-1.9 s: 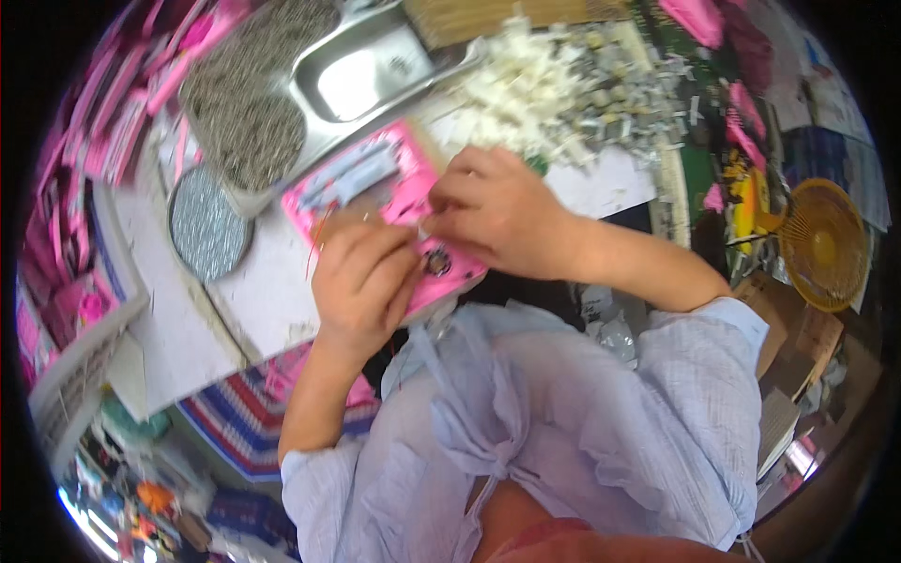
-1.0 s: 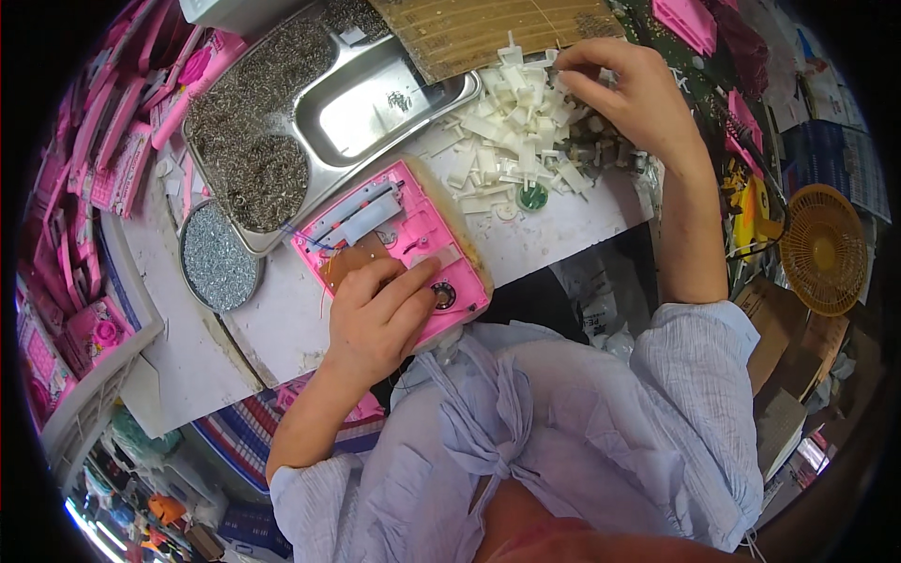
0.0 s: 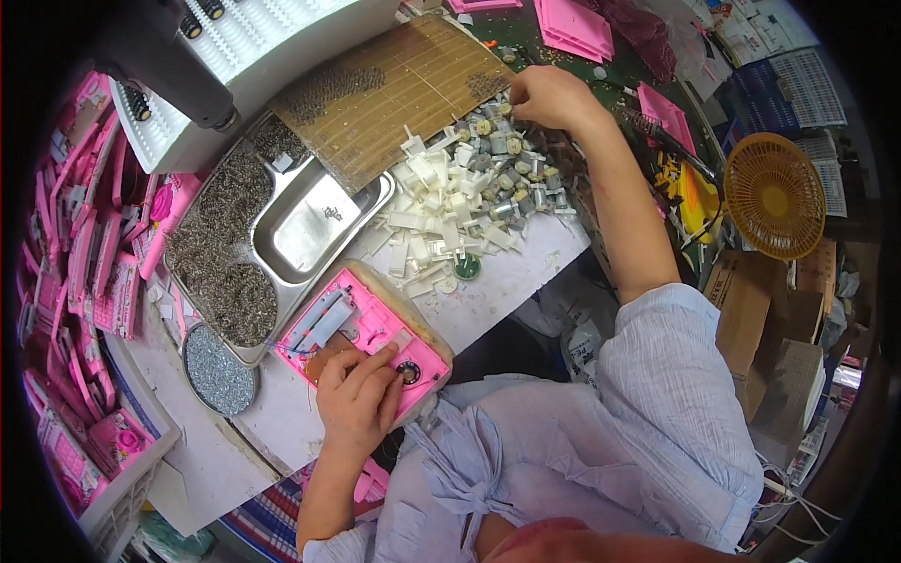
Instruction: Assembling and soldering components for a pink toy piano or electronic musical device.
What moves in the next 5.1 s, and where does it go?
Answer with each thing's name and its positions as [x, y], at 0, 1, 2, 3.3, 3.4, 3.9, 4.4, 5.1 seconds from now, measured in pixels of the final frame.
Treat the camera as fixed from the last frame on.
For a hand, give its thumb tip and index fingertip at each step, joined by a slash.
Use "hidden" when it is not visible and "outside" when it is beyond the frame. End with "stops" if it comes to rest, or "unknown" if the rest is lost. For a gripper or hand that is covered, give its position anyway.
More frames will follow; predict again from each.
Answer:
small gray metal motor: hidden [486, 300] [527, 246] [474, 254] [473, 255] [428, 352] [420, 360] [429, 381]
left hand: [397, 378]/[390, 372] [500, 313]/[477, 304] [451, 90]/[453, 82] [351, 223]/[352, 208] [325, 348]/[320, 337] [417, 383]/[391, 367] [422, 388]/[391, 373] [421, 391]/[405, 384]
right hand: [523, 113]/[517, 102] [488, 334]/[486, 308] [533, 271]/[509, 220] [489, 258]/[463, 238] [486, 259]/[459, 241] [442, 372]/[403, 334] [433, 380]/[398, 346] [443, 387]/[426, 390]

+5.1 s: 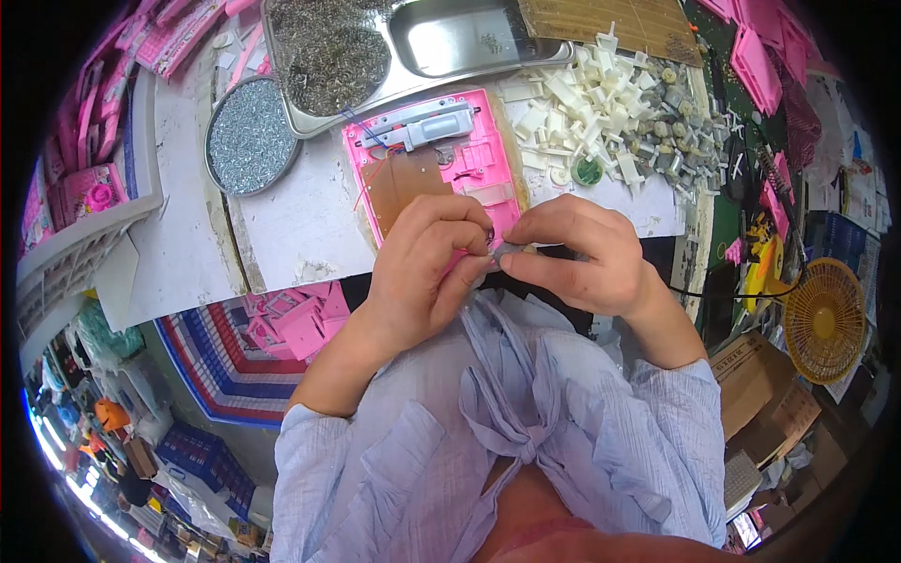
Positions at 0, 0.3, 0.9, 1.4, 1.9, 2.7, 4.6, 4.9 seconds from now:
small gray metal motor: [512, 252] [518, 232] [487, 160] [494, 173] [492, 155] [489, 156] hidden hidden
left hand: [485, 261]/[483, 242] [474, 254]/[466, 215] [482, 275]/[482, 225] [484, 275]/[484, 228] [484, 277]/[484, 228] [391, 176]/[358, 142] [401, 203]/[388, 207] [400, 204]/[377, 201]
right hand: [517, 269]/[510, 259] [530, 246]/[522, 227] [502, 168]/[497, 144] [509, 178]/[504, 165] [502, 173]/[495, 141] [504, 174]/[491, 139] [402, 153]/[397, 141] [393, 156]/[395, 147]

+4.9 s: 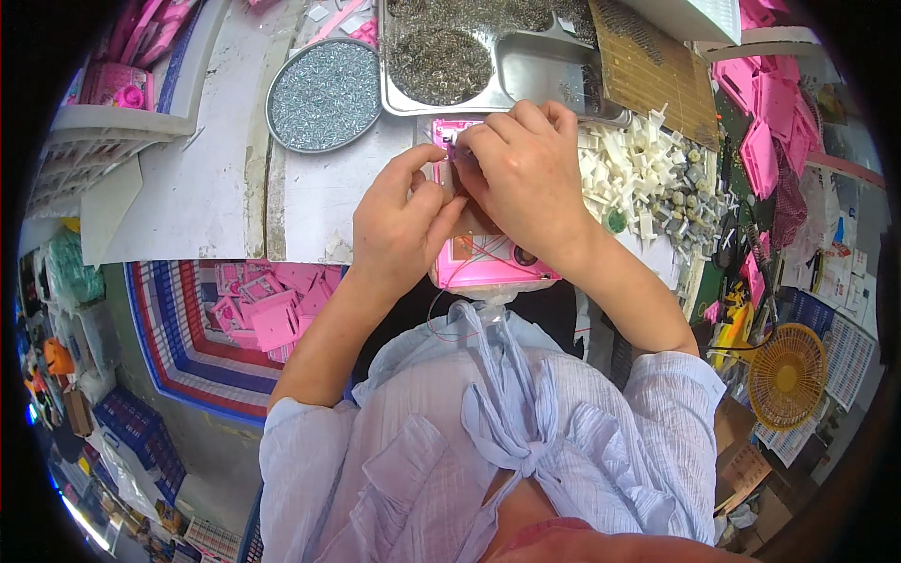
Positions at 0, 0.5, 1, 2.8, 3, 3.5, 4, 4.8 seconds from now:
black soldering iron: [760, 270] [760, 270] [760, 270] [760, 270] [770, 292] [712, 257] [638, 245] [645, 248]
thin blue and yellow wire pair: [458, 153] [483, 166] [521, 167] hidden hidden hidden hidden hidden
left hand: [457, 208]/[440, 198] [456, 204]/[443, 196] [460, 196]/[450, 171] [528, 191]/[534, 183] stops
right hand: [470, 162]/[475, 154] [501, 193]/[511, 185] [538, 183]/[549, 181] [760, 300]/[754, 297] [764, 290]/[757, 284] [675, 290]/[684, 259] [604, 254]/[621, 228] [610, 255]/[627, 230]

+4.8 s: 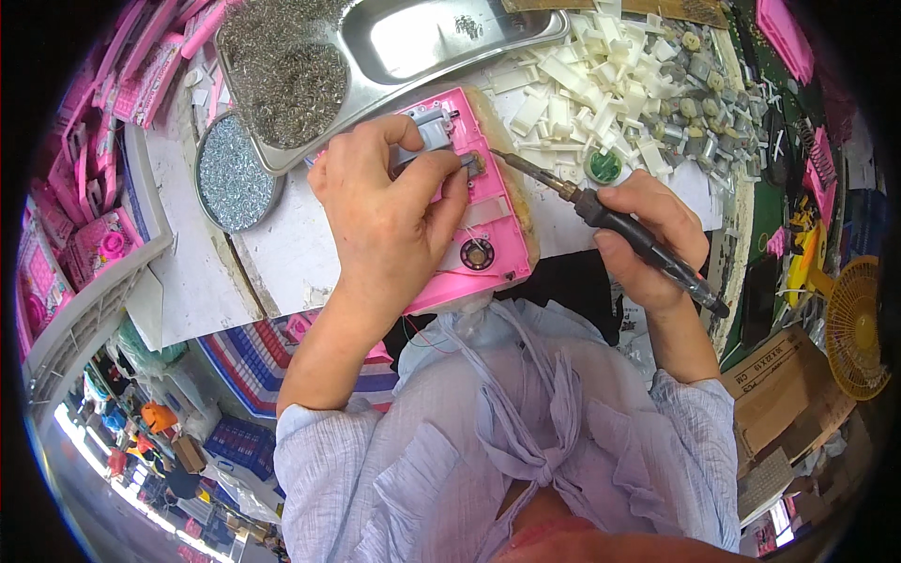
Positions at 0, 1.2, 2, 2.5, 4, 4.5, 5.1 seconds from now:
pink toy housing with circuit board: [436, 203] [436, 203] [436, 203] [436, 203] [437, 202] [419, 213] [419, 213]
black soldering iron: [617, 225] [626, 224] [609, 240] [595, 249] [637, 237] [605, 229] [578, 193]
left hand: [454, 179]/[452, 166] [454, 176]/[451, 161] [464, 184]/[461, 174] [463, 185]/[462, 172] [403, 213]/[367, 157] [395, 207]/[387, 194] [415, 227]/[416, 193]
right hand: [588, 229]/[603, 189] [595, 226]/[609, 183] [582, 245]/[590, 206] [567, 248]/[575, 218] [606, 235]/[623, 201] [585, 226]/[602, 183] [543, 196]/[555, 141]

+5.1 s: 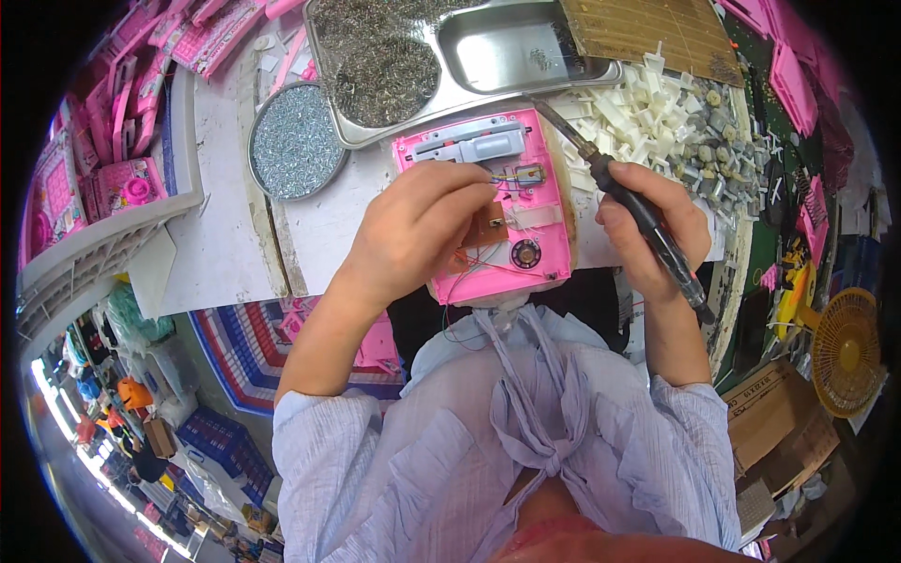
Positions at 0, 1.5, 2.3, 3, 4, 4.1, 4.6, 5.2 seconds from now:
black soldering iron: [631, 204] [550, 164] [616, 220] [587, 239] [602, 231] [602, 227] [597, 220] [595, 221]
thin red wire: hidden [488, 179] [480, 170] [478, 164] stops
left hand: [476, 221]/[488, 189] [480, 191]/[476, 184] [474, 180]/[464, 184] stops
right hand: [594, 208]/[611, 164] [505, 182]/[517, 116] [586, 229]/[610, 184] [562, 241]/[564, 213] [581, 233]/[578, 207] [582, 231]/[578, 204] [574, 223]/[573, 193] [570, 220]/[566, 193]

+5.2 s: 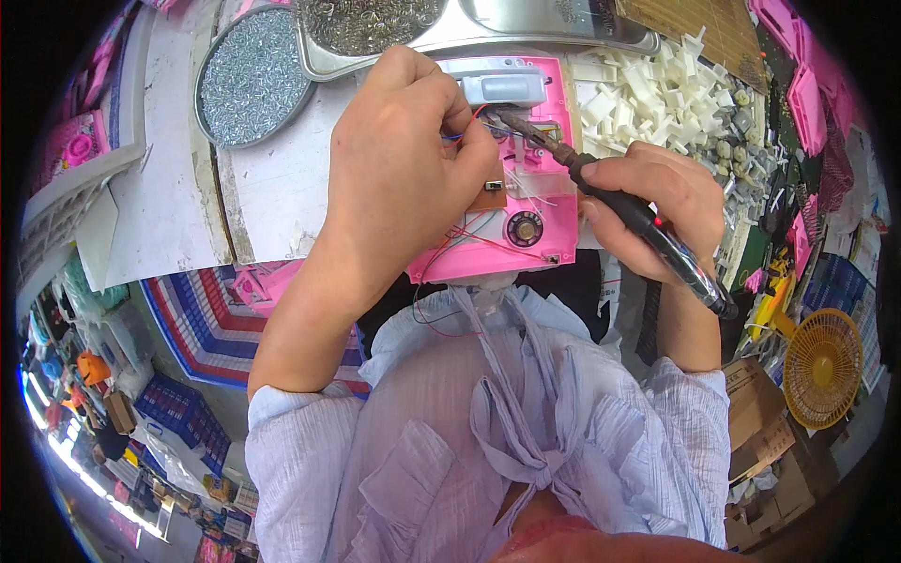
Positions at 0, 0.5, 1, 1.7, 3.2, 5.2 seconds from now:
black soldering iron: [619, 203] [630, 214] [643, 214] [609, 203] [686, 217] [635, 273]
thin red wire: [480, 111] [480, 110] [481, 110] [482, 109] [465, 122] [465, 122]
left hand: [472, 132]/[453, 132] [471, 132]/[456, 129] [465, 125]/[453, 125] [464, 122]/[451, 125] [513, 198]/[540, 182] [504, 211]/[518, 195]
right hand: [586, 196]/[593, 165] [605, 209]/[613, 181] [614, 209]/[627, 182] [583, 196]/[582, 170] [661, 221]/[689, 189] [613, 275]/[620, 256]

